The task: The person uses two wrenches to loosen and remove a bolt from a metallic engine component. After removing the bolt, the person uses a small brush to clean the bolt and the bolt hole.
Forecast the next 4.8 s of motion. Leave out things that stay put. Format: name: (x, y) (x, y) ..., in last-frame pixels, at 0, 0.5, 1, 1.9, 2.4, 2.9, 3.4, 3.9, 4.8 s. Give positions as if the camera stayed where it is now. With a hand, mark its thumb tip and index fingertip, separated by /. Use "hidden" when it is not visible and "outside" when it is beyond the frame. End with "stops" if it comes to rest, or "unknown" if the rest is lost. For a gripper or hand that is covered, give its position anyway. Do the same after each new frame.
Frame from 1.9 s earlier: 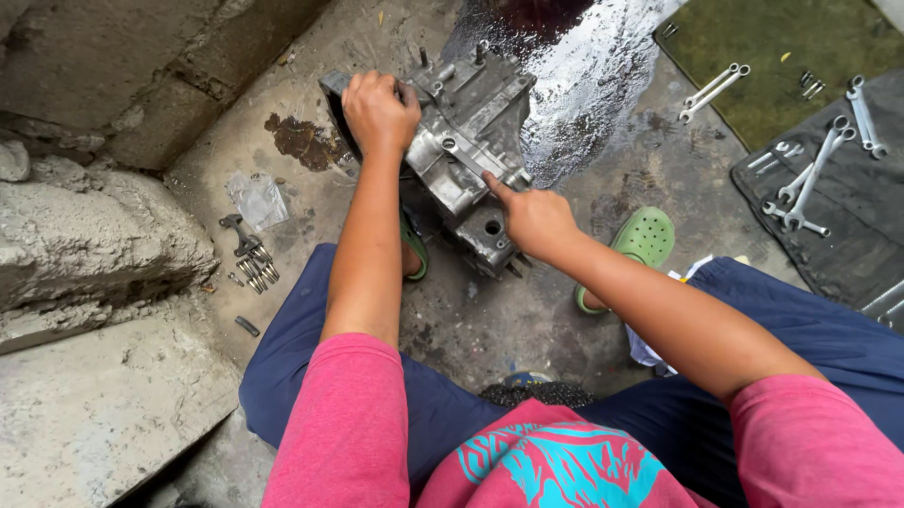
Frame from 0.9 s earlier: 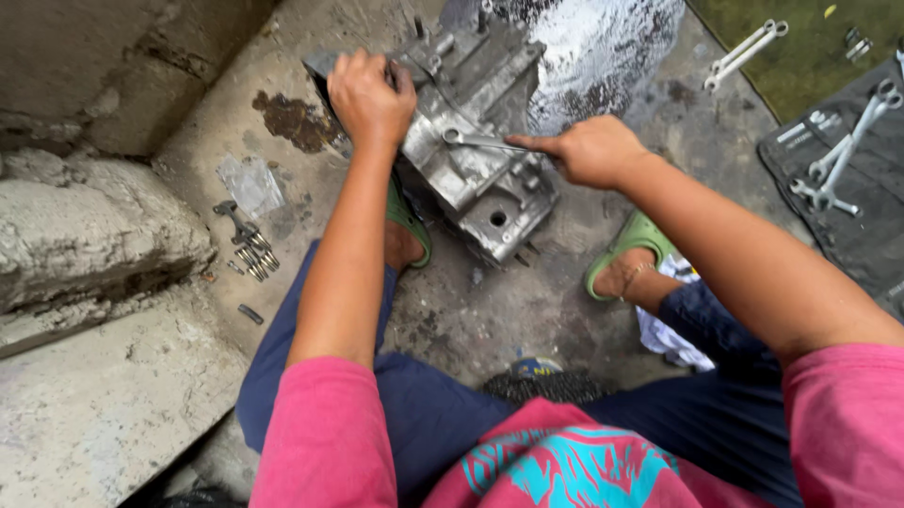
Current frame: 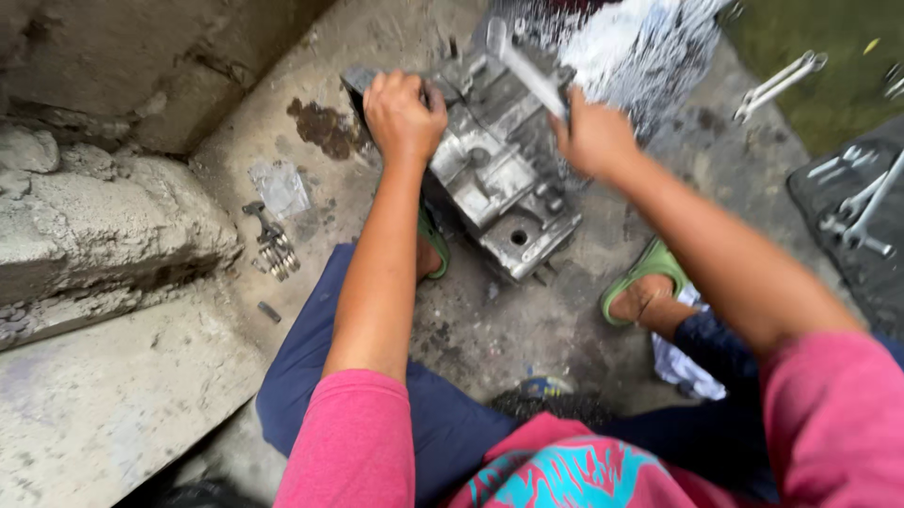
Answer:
silver combination wrench: (537, 83) (510, 173) (526, 158) (531, 72) (512, 178) (507, 177) (529, 134) (547, 68) (513, 173)
right hand: (548, 117)/(567, 91) (534, 214)/(518, 173) (582, 171)/(533, 149) (562, 60)/(567, 55) (544, 212)/(519, 176) (534, 214)/(505, 167) (561, 99)/(549, 87) (574, 43)/(571, 27) (550, 205)/(513, 164)

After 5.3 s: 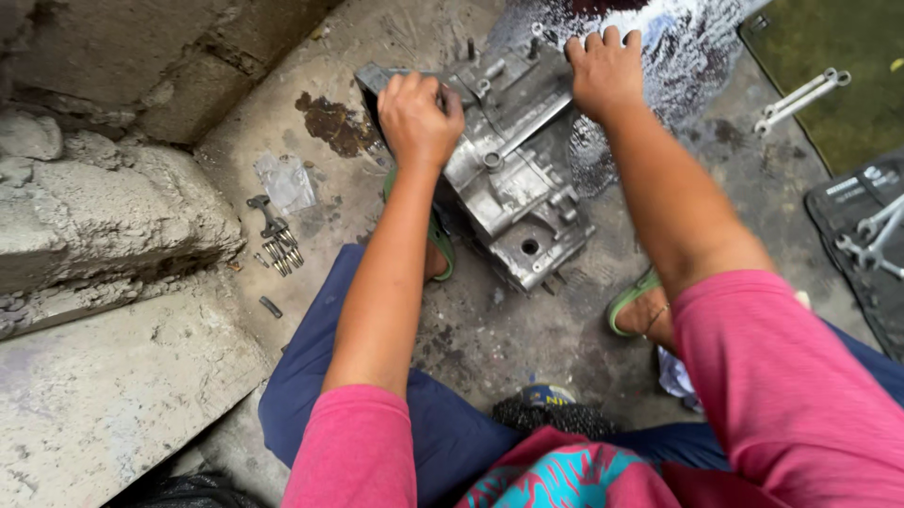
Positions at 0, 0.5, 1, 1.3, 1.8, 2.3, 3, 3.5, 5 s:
silver combination wrench: (537, 121) (579, 56) (521, 174) (514, 184) (506, 187) (506, 186) (536, 136) (549, 162) (538, 151)
right hand: (580, 64)/(572, 50) (582, 61)/(590, 51) (548, 210)/(527, 169) (535, 226)/(517, 177) (523, 229)/(516, 174) (522, 230)/(513, 174) (575, 124)/(544, 106) (579, 183)/(558, 145) (571, 162)/(545, 143)

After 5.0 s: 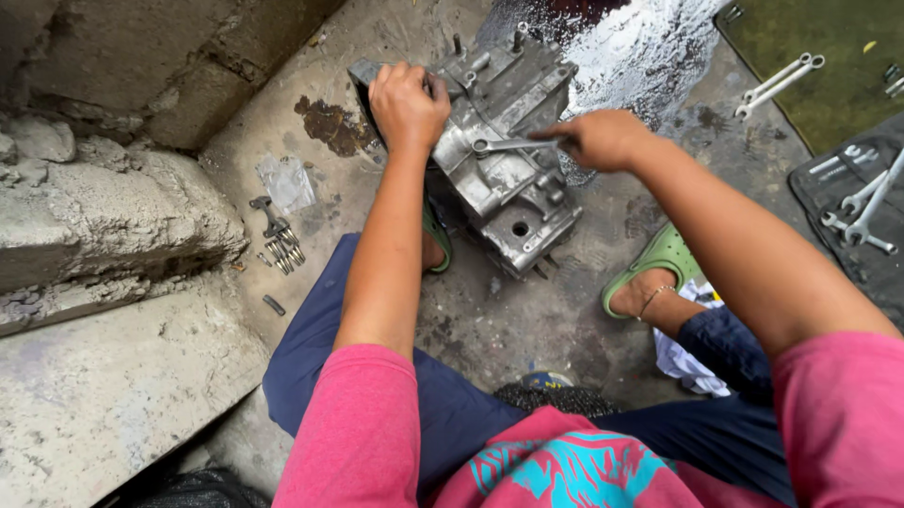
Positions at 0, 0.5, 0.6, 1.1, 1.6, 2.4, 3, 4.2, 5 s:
silver combination wrench: (525, 143) (533, 64) (547, 95) (507, 172) (511, 171) (534, 119) (499, 173) (501, 103) (505, 169)
right hand: (557, 151)/(531, 135) (554, 89)/(541, 63) (558, 121)/(545, 91) (531, 214)/(513, 169) (553, 199)/(517, 167) (548, 142)/(549, 124) (525, 211)/(504, 168) (518, 75)/(506, 65) (523, 208)/(506, 156)

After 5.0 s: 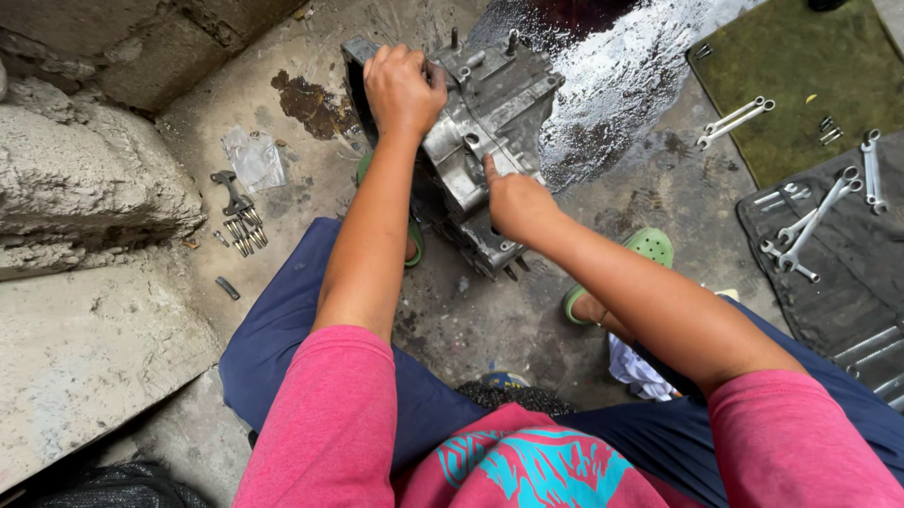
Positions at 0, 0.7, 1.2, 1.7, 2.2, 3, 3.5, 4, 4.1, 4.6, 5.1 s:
silver combination wrench: (489, 168) (486, 171) (508, 129) (510, 102) (488, 166) (504, 137) (503, 153) (484, 170) (484, 172) (511, 93) (516, 102)
short round metal plug bolt: (472, 140) (472, 140) (472, 140) (472, 140) (472, 140) (472, 140) (472, 140) (472, 140) (472, 140) (472, 140) (493, 111)
right hand: (502, 208)/(490, 155) (501, 210)/(489, 153) (533, 123)/(498, 120) (517, 116)/(514, 88) (510, 189)/(487, 144) (519, 128)/(482, 124) (520, 176)/(495, 129) (499, 191)/(486, 143) (499, 195)/(486, 144) (529, 95)/(509, 87) (496, 134)/(515, 114)

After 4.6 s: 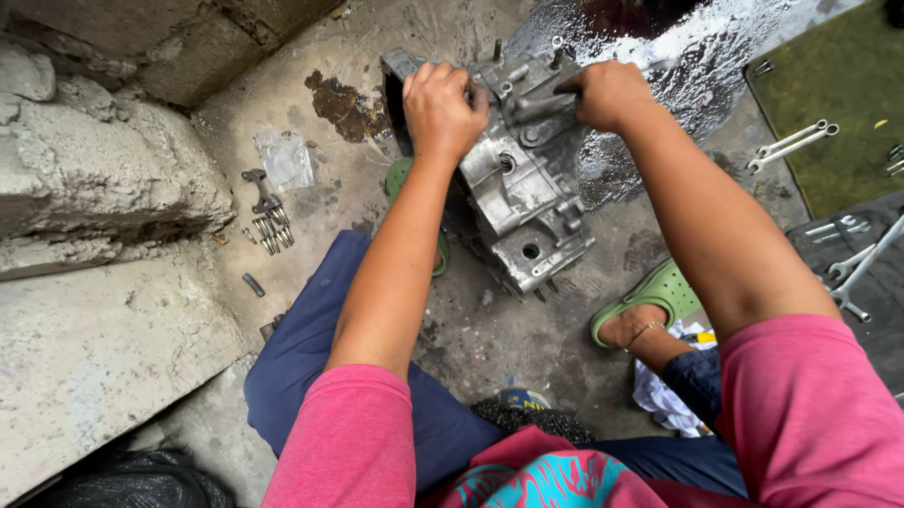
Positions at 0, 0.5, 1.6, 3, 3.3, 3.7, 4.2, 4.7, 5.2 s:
silver combination wrench: (554, 103) (561, 114) (615, 177) (820, 418) (771, 311) (791, 279) (802, 261) (731, 283) (731, 283)
short round metal plug bolt: (531, 135) (545, 137) (699, 240) hidden hidden hidden (838, 314) (682, 215) (521, 148)
small yellow-handled paintbrush: (703, 337) (703, 337) (703, 337) (703, 337) (703, 337) (703, 337) (703, 337) (743, 344) (780, 354)
left hand: (480, 88)/(464, 95) (475, 84)/(461, 92) (469, 85)/(456, 96) (674, 423)/(708, 372) (683, 357)/(720, 306) (682, 285)/(707, 255) (590, 254)/(595, 224) (541, 229)/(551, 198) (469, 199)/(480, 172)
right hand: (573, 107)/(551, 96) (535, 147)/(556, 125) (630, 222)/(584, 202) (699, 405)/(686, 338) (691, 326)/(676, 285) (719, 274)/(714, 264) (779, 264)/(790, 245) (750, 305)/(774, 296) (761, 337)/(780, 332)

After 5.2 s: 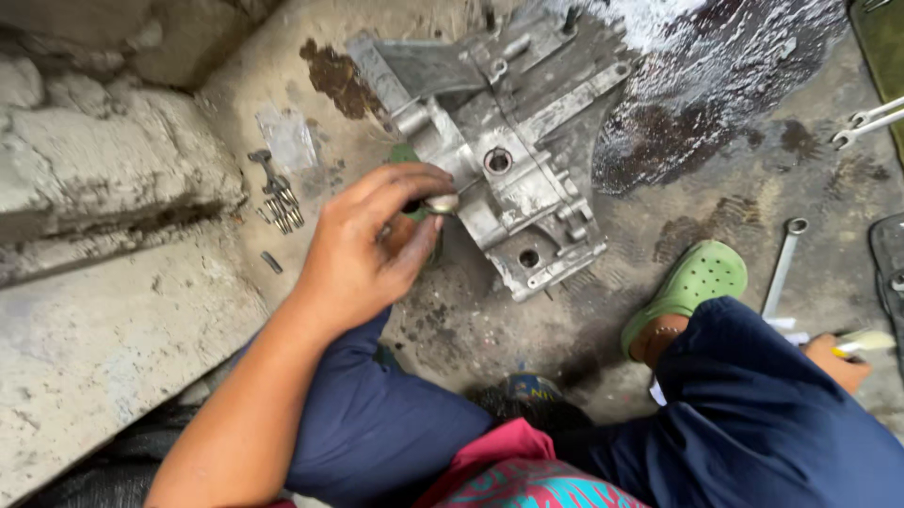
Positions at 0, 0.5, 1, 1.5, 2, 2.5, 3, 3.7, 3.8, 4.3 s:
short round metal plug bolt: (442, 205) (553, 179) (598, 192) (637, 199) (639, 192) (626, 196) (609, 199) (607, 190) (618, 193) (582, 198)
small yellow-handled paintbrush: (852, 347) outside (744, 215) (757, 247) (748, 257) (737, 244) (729, 246) (704, 303) (725, 248) (744, 273)
left hand: (432, 219)/(442, 189) (543, 200)/(557, 165) (609, 223)/(628, 185) (630, 216)/(656, 175) (633, 226)/(648, 161) (613, 226)/(621, 168) (585, 212)/(616, 154) (581, 210)/(608, 154) (581, 209)/(603, 153) (583, 220)/(606, 153)
right hand: (827, 331)/(854, 326) outside (761, 264)/(755, 194) (770, 302)/(777, 241) (759, 315)/(770, 251) (761, 300)/(759, 238) (758, 293)/(756, 238) (745, 348)/(751, 283) (745, 309)/(747, 250) (768, 330)/(779, 272)

